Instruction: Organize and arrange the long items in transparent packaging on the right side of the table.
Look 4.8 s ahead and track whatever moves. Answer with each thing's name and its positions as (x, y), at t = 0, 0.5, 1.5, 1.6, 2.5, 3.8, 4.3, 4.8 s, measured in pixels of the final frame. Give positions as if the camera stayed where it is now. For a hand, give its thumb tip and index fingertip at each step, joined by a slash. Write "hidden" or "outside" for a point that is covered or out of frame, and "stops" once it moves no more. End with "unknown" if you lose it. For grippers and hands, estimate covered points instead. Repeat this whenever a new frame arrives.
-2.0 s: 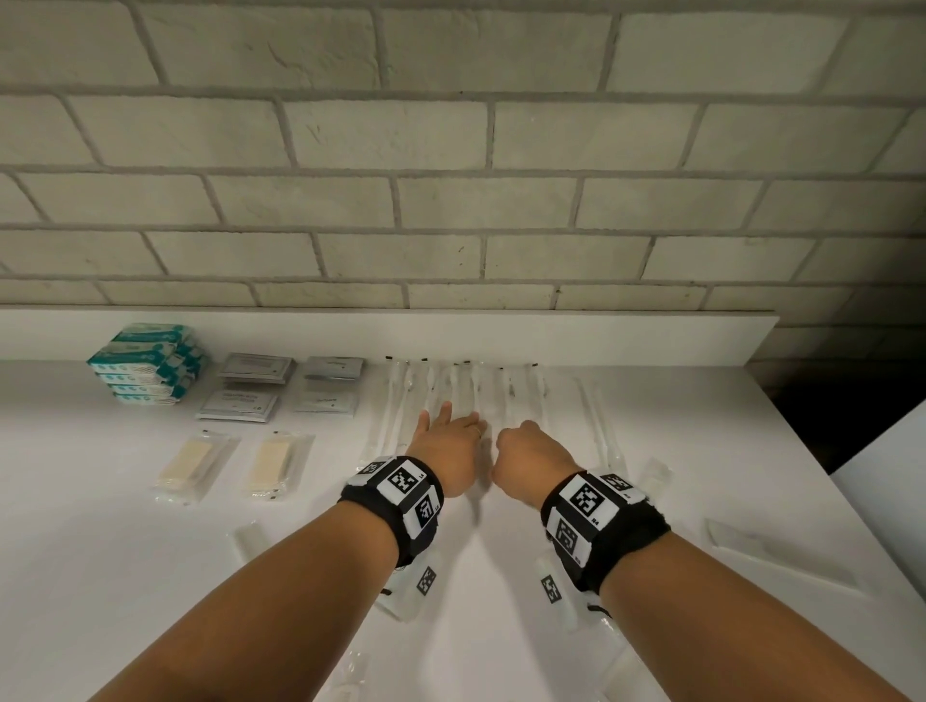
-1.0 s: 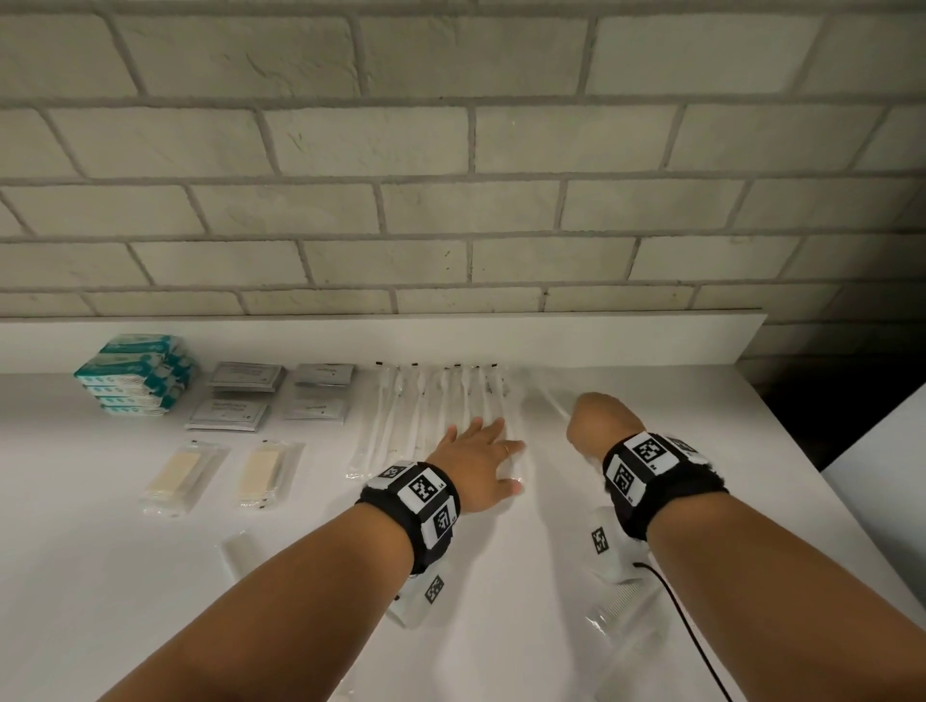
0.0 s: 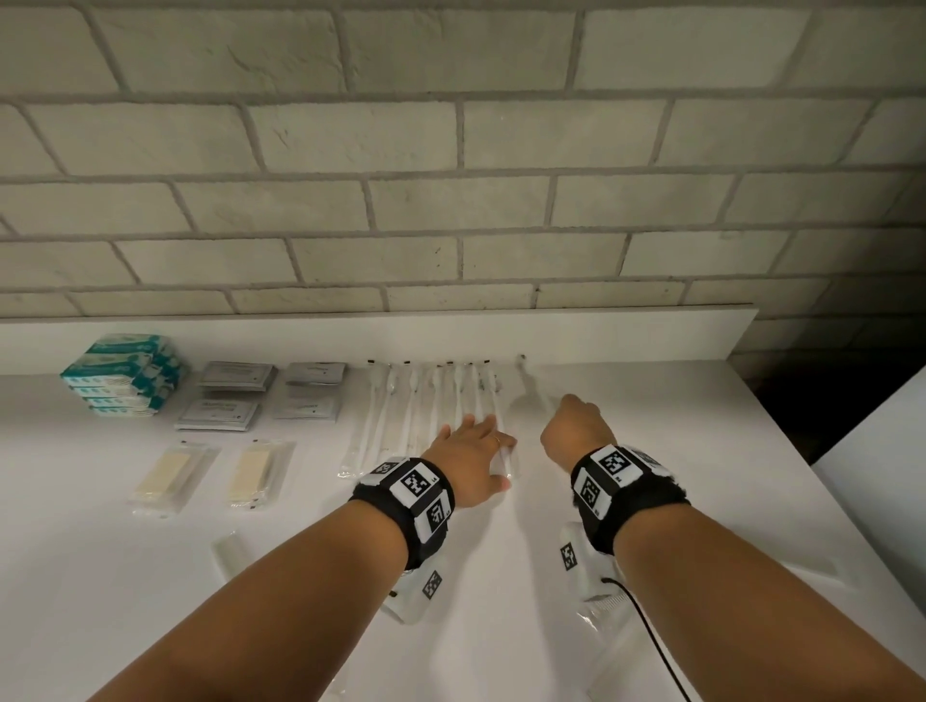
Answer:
wrapped toothbrush: (538, 397) (511, 411) (515, 404) stops
wrapped white comb: (810, 570) (810, 570) (810, 570) (810, 570) (810, 570) (817, 568) (788, 547) (731, 462)
wrapped white comb: (231, 557) (231, 557) (231, 557) (231, 557) (275, 657) (642, 530) (673, 597) (613, 433)
wrapped white comb: hidden hidden outside outside (362, 653) hidden hidden hidden
left hand: (508, 478)/(515, 434) (506, 477)/(511, 429) (278, 566)/(323, 506) (201, 621)/(267, 545) outside/(208, 694) (627, 561)/(597, 568) (684, 621)/(655, 623) (660, 443)/(650, 459)
right hand: (555, 436)/(560, 422) (532, 445)/(518, 415) (457, 582)/(444, 523) (387, 678)/(373, 613) outside (793, 552)/(793, 545) (737, 517)/(729, 520) (652, 469)/(647, 463)

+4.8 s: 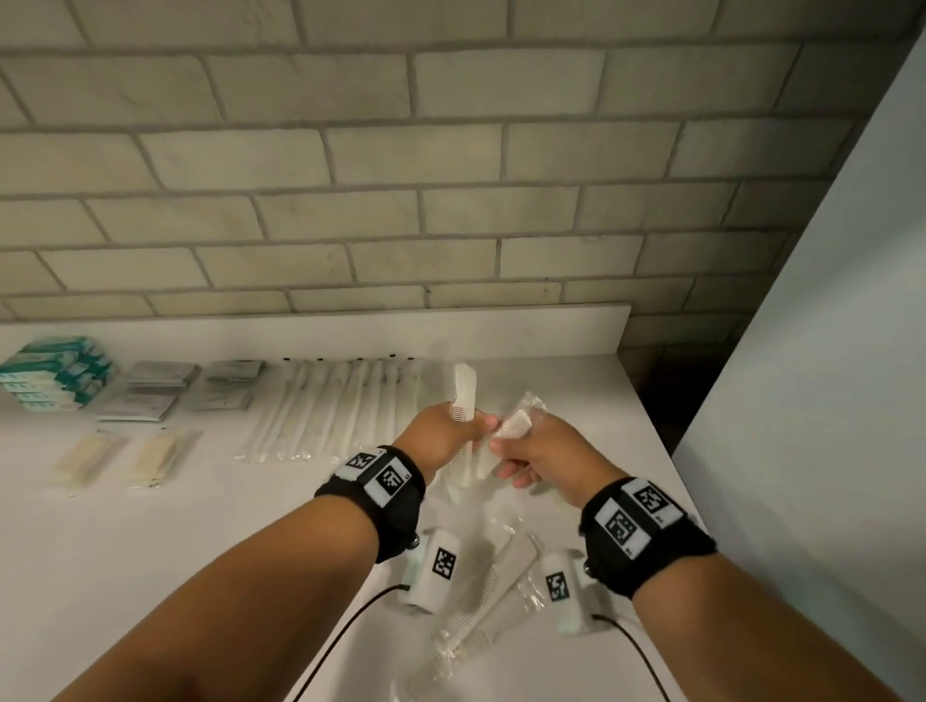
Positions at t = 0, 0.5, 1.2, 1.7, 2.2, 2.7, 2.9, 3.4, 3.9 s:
wrapped white comb: (514, 426) (527, 452) (490, 445) (488, 424) (486, 401) stops
wrapped white comb: (463, 412) (484, 414) (470, 448) (465, 420) (474, 425) (475, 425) (474, 424) (473, 421) (471, 387)
left hand: (499, 420)/(489, 433) (477, 426)/(478, 432) (486, 499)/(482, 447) (451, 440)/(454, 414) (461, 431)/(474, 401) (466, 434)/(470, 413) (464, 439)/(468, 416) (464, 438)/(475, 412) (504, 435)/(499, 414)
right hand: (489, 442)/(491, 439) (510, 423)/(517, 421) (505, 487)/(487, 439) (485, 445)/(477, 404) (542, 400)/(547, 407) (506, 449)/(524, 434) (518, 399)/(518, 392) (511, 409)/(518, 380) (538, 373)/(532, 369)

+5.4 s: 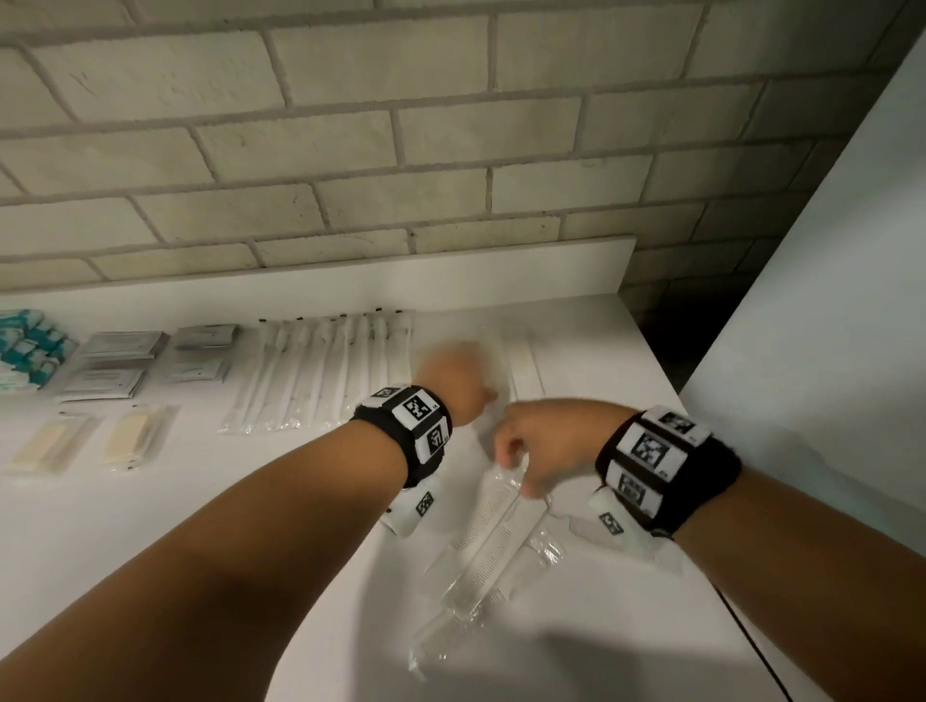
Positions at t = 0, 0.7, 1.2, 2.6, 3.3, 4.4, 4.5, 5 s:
wrapped white comb: (492, 507) (524, 473) (568, 368) (586, 362) stops
wrapped white comb: (496, 557) (496, 557) (496, 557) (509, 493) (595, 414) hidden hidden hidden
wrapped white comb: (608, 538) (608, 538) (608, 538) (608, 538) (608, 538) (608, 538) (608, 538) (551, 484)
left hand: (496, 389)/(486, 353) (469, 379)/(460, 352) (532, 385)/(527, 357) (513, 376)/(518, 359) (532, 375)/(531, 359) (559, 386)/(548, 363) (554, 386)/(550, 364) (536, 377)/(548, 358)
right hand: (525, 498)/(503, 473) (568, 484)/(564, 480) (575, 385)/(574, 357) (552, 449)/(538, 457) (587, 420)/(590, 393) (574, 467)/(595, 449) (590, 536)/(608, 496) (599, 494)/(576, 478)

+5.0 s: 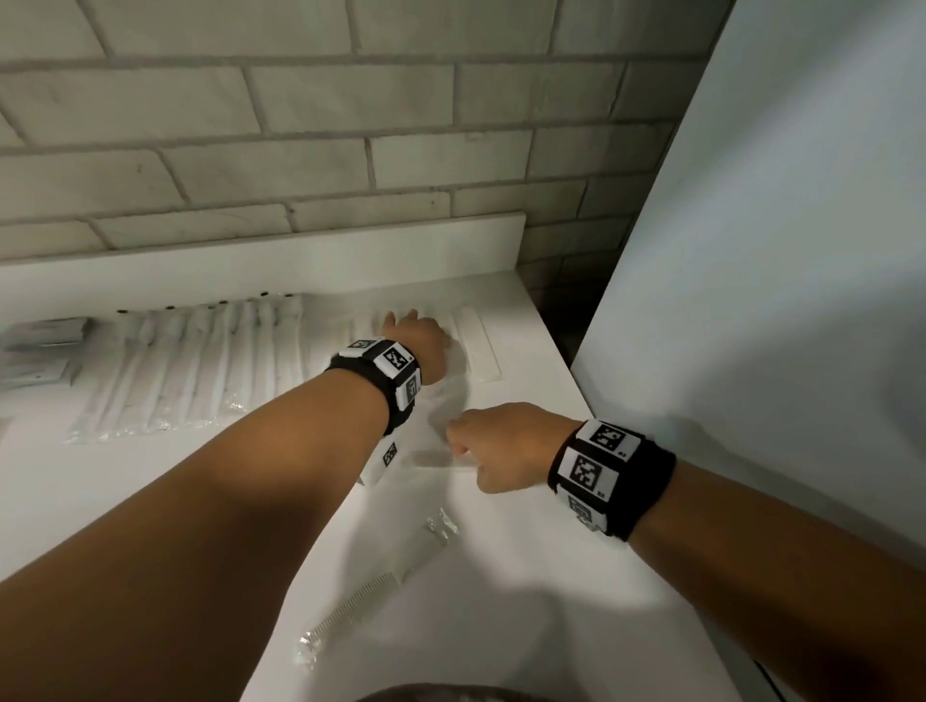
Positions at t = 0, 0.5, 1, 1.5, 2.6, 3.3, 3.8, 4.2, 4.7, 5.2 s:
wrapped white comb: (441, 460) (512, 363) (511, 351) (499, 323) (499, 323) hidden hidden hidden hidden hidden
wrapped white comb: (376, 588) (376, 588) (376, 588) (376, 588) (527, 323) (535, 336) (539, 334) (531, 310) (521, 316) (521, 316)
left hand: (433, 356)/(446, 337) (440, 360)/(449, 343) (492, 354)/(472, 324) (475, 348)/(469, 334) (462, 346)/(472, 328) (516, 363)/(496, 331) (496, 353)/(481, 313) (496, 366)/(481, 330) (461, 365)/(451, 336) (430, 356)/(428, 325)
right hand: (488, 465)/(467, 453) (525, 341)/(512, 350) (514, 350)/(497, 324) (461, 416)/(454, 415) (549, 346)/(555, 349) (541, 337)/(515, 325) (536, 336)/(515, 321) (521, 356)/(509, 344) (498, 369)/(482, 353) (480, 359)/(460, 344)

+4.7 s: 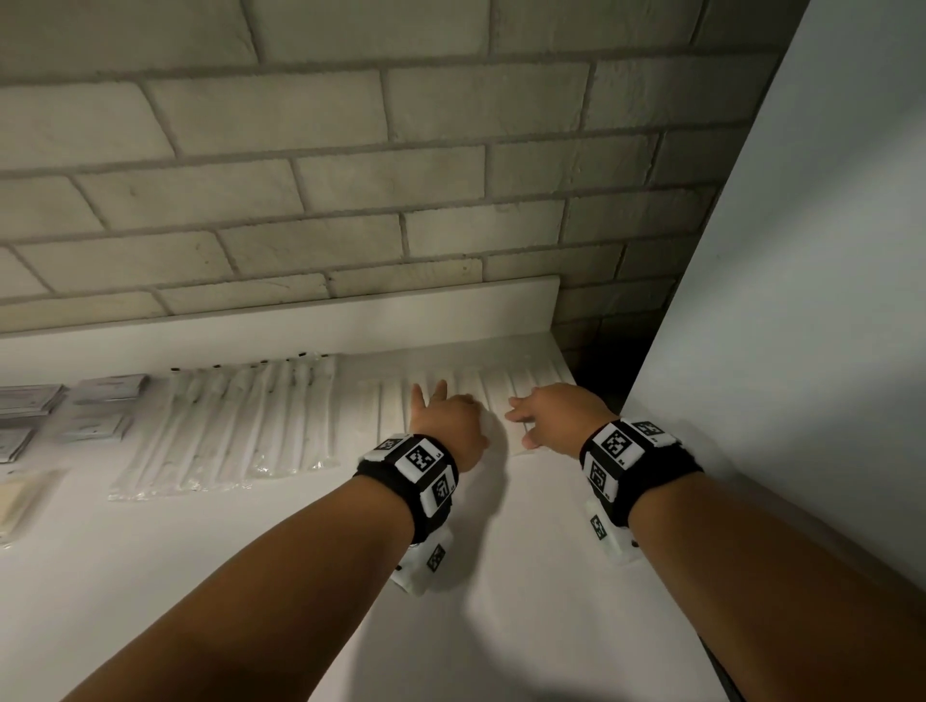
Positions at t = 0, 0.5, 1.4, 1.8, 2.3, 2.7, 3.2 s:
left hand: (488, 434)/(479, 401) (456, 424)/(456, 390) (411, 444)/(418, 399) (411, 453)/(417, 409) (367, 465)/(368, 410) (356, 482)/(362, 427) (359, 479)/(360, 423)
right hand: (527, 439)/(511, 420) (508, 429)/(488, 410) (472, 438)/(454, 413) (464, 445)/(449, 428) (430, 453)/(415, 426) (400, 468)/(389, 444) (399, 471)/(390, 442)

